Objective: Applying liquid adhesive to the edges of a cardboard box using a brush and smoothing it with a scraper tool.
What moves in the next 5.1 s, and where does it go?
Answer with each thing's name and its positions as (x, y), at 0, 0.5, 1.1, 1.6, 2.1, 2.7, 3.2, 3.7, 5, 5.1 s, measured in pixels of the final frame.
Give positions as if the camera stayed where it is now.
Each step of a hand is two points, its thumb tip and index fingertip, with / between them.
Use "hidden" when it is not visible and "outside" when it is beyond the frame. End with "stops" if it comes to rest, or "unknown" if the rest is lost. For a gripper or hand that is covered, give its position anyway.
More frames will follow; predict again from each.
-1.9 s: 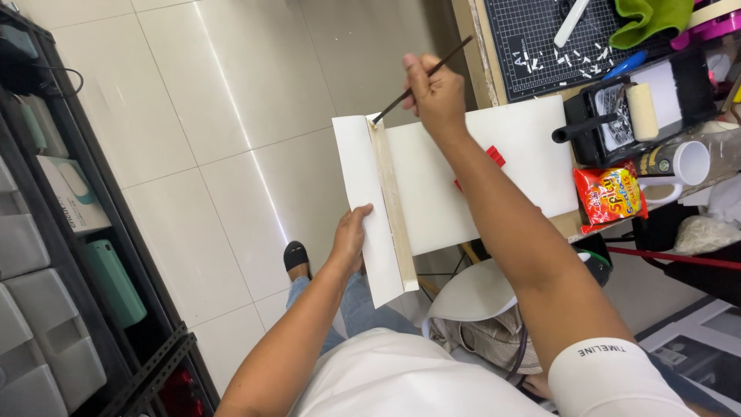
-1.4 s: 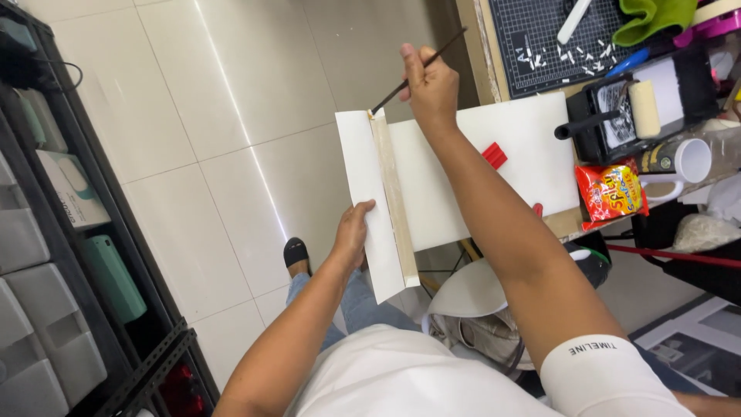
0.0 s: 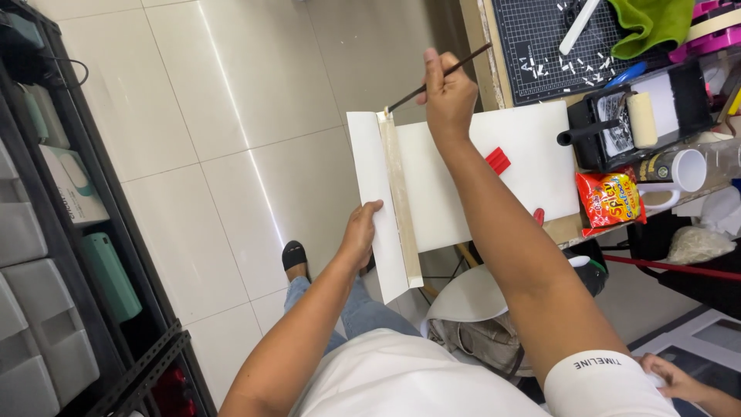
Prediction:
thin brown paintbrush: (439, 76) (438, 96) (431, 129) (439, 123) (449, 138) (447, 131) (432, 192) (448, 240) (446, 245) (450, 253)
right hand: (430, 53)/(431, 88) (433, 78)/(429, 97) (430, 108)/(417, 130) (445, 101)/(426, 122) (445, 116)/(432, 140) (439, 111)/(430, 133) (418, 180)/(420, 194) (434, 226)/(439, 245) (433, 228)/(432, 245) (444, 234)/(439, 255)

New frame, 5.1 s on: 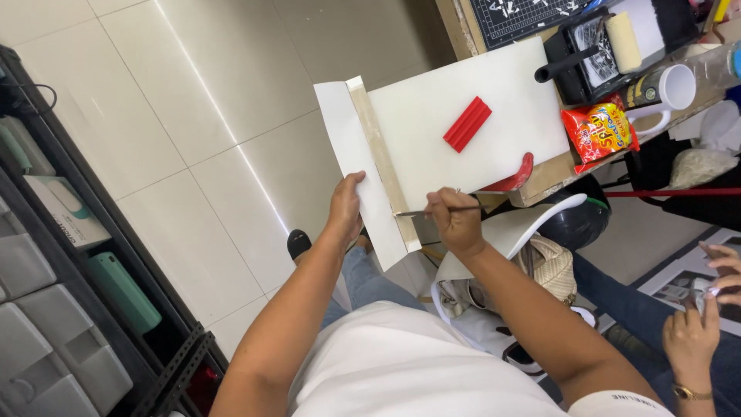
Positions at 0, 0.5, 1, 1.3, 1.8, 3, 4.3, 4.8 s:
long white cardboard box piece: (368, 173) (367, 170) (366, 168) (366, 165) (367, 164) (379, 166) (390, 147) (394, 143)
thin brown paintbrush: (438, 211) (441, 216) (453, 251) (463, 269) (461, 287) hidden hidden hidden
red plastic scraper: (467, 124) (467, 124) (467, 124) (467, 124) (467, 124) (471, 118) (351, 168) (354, 166)
left hand: (364, 170)/(363, 175) (364, 170)/(362, 175) (366, 169)/(361, 171) (367, 167)/(362, 169) (369, 166)/(363, 169) (389, 175)/(379, 166) (387, 149)/(395, 144) (389, 145)/(397, 143)
right hand: (428, 192)/(427, 215) (428, 202)/(424, 215) (440, 235)/(441, 248) (453, 250)/(446, 263) (448, 271)/(443, 279) (470, 109)/(493, 121) (371, 153)/(364, 155) (386, 153)/(365, 150)

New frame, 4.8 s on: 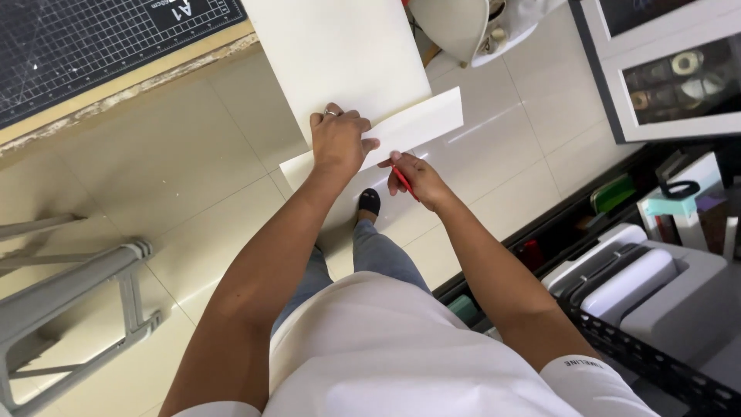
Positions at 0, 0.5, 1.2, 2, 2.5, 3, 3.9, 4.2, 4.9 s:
red plastic scraper: (403, 181) (394, 170) (432, 132) (369, 156) (444, 118) (469, 104) (410, 137) (457, 120) (383, 149)
left hand: (373, 142)/(369, 131) (361, 133)/(360, 115) (351, 175)/(371, 139) (354, 175)/(357, 128) stops
right hand: (392, 150)/(382, 168) (388, 140)/(381, 169) (425, 141)/(444, 123) (375, 170)/(382, 142) (450, 132)/(457, 108) (469, 123)/(484, 93) (420, 152)/(417, 126) (459, 134)/(467, 110) (388, 167)/(393, 138)

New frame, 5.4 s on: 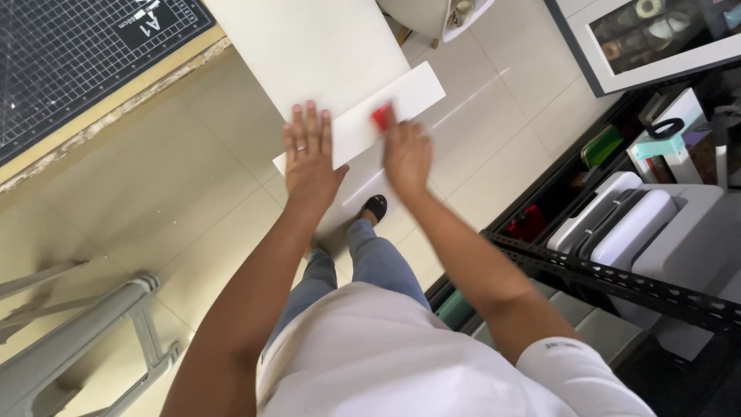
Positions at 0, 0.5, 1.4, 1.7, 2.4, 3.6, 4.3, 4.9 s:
long white cardboard box piece: (359, 123) (386, 118) (384, 112) stops
red plastic scraper: (383, 117) (424, 102) (366, 132) (371, 131) (334, 153) (369, 127) (338, 157) (374, 126)
left hand: (346, 166)/(325, 113) (359, 164)/(301, 138) (349, 163)/(297, 137) (349, 162)/(296, 136) (337, 174)/(298, 140) (321, 140)/(288, 126) (319, 134)/(290, 125) (317, 133)/(295, 128)
right hand: (389, 133)/(390, 109) (428, 117)/(435, 90) (373, 154)/(378, 134) (376, 149)/(378, 122) (338, 172)/(339, 143) (377, 144)/(377, 119) (348, 172)/(343, 145) (386, 146)/(390, 129)

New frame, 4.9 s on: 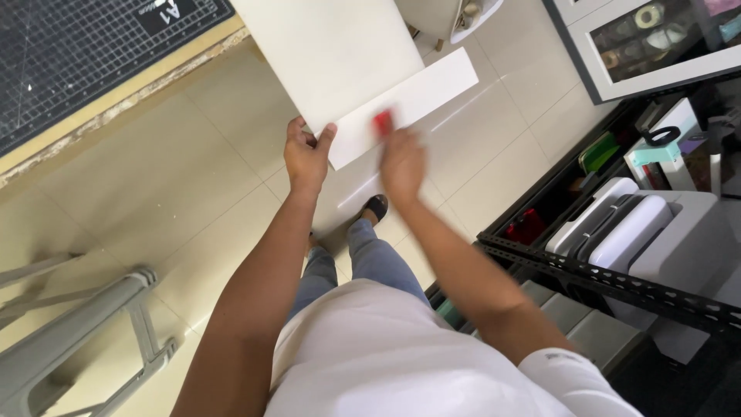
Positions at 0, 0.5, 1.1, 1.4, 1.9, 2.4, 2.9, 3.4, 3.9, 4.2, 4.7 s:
long white cardboard box piece: (396, 108) (394, 108) (393, 109) (393, 112) (356, 132) (352, 133) (351, 133) (366, 125) (352, 136) stops
red plastic scraper: (383, 122) (339, 152) (421, 98) (370, 128) (427, 96) (446, 86) (433, 91) (452, 78) (431, 96) (432, 99) (422, 89)
left hand: (328, 126)/(305, 121) (300, 133)/(299, 124) (347, 181)/(320, 140) (349, 167)/(331, 154) (315, 188)/(299, 176) (309, 190)/(292, 178) (310, 193)/(293, 183) (330, 179)/(259, 148) (407, 129)/(410, 108) (408, 128)/(409, 109) (389, 141)/(384, 123)
right hand: (394, 142)/(399, 125) (348, 165)/(343, 139) (424, 115)/(433, 89) (384, 142)/(377, 124) (436, 111)/(442, 97) (452, 107)/(454, 78) (442, 107)/(443, 90) (460, 91)/(458, 65) (443, 95)/(432, 89) (444, 100)/(434, 96) (432, 87)/(423, 83)

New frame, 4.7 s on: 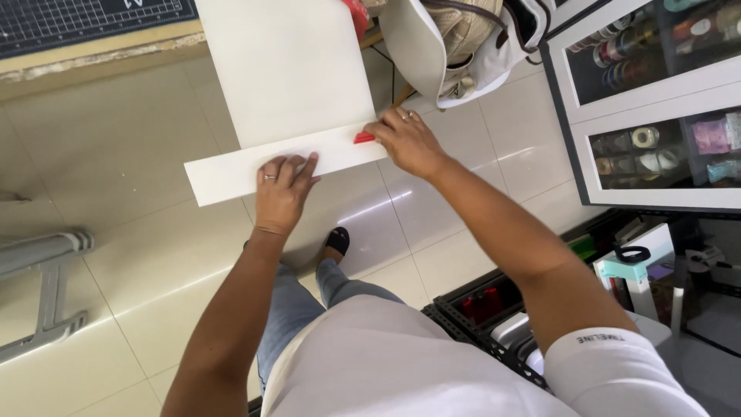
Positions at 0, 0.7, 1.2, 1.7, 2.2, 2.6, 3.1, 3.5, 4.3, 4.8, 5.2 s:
long white cardboard box piece: (286, 163) (286, 163) (318, 153) (328, 149) (329, 149) (329, 151) (326, 152) (334, 150) (337, 147) (340, 151) (334, 149)
red plastic scraper: (365, 137) (302, 156) (364, 137) (316, 159) (354, 149) (329, 155) (365, 140) (276, 165) (256, 167) (262, 196) (312, 133)
left hand: (319, 177)/(316, 158) (311, 179)/(285, 151) (344, 166)/(336, 152) (311, 175)/(299, 157) (308, 179)/(296, 160) (301, 181)/(289, 161) (282, 185)/(211, 160) (286, 188)/(244, 163) (288, 183)/(251, 159) stops
right hand: (375, 138)/(368, 131) (313, 161)/(307, 155) (373, 145)/(364, 125) (323, 175)/(324, 146) (359, 165)/(362, 143) (338, 173)/(337, 146) (370, 158)/(375, 131) (290, 185)/(280, 153) (278, 178)/(251, 162) (278, 187)/(263, 187) (321, 141)/(310, 129)

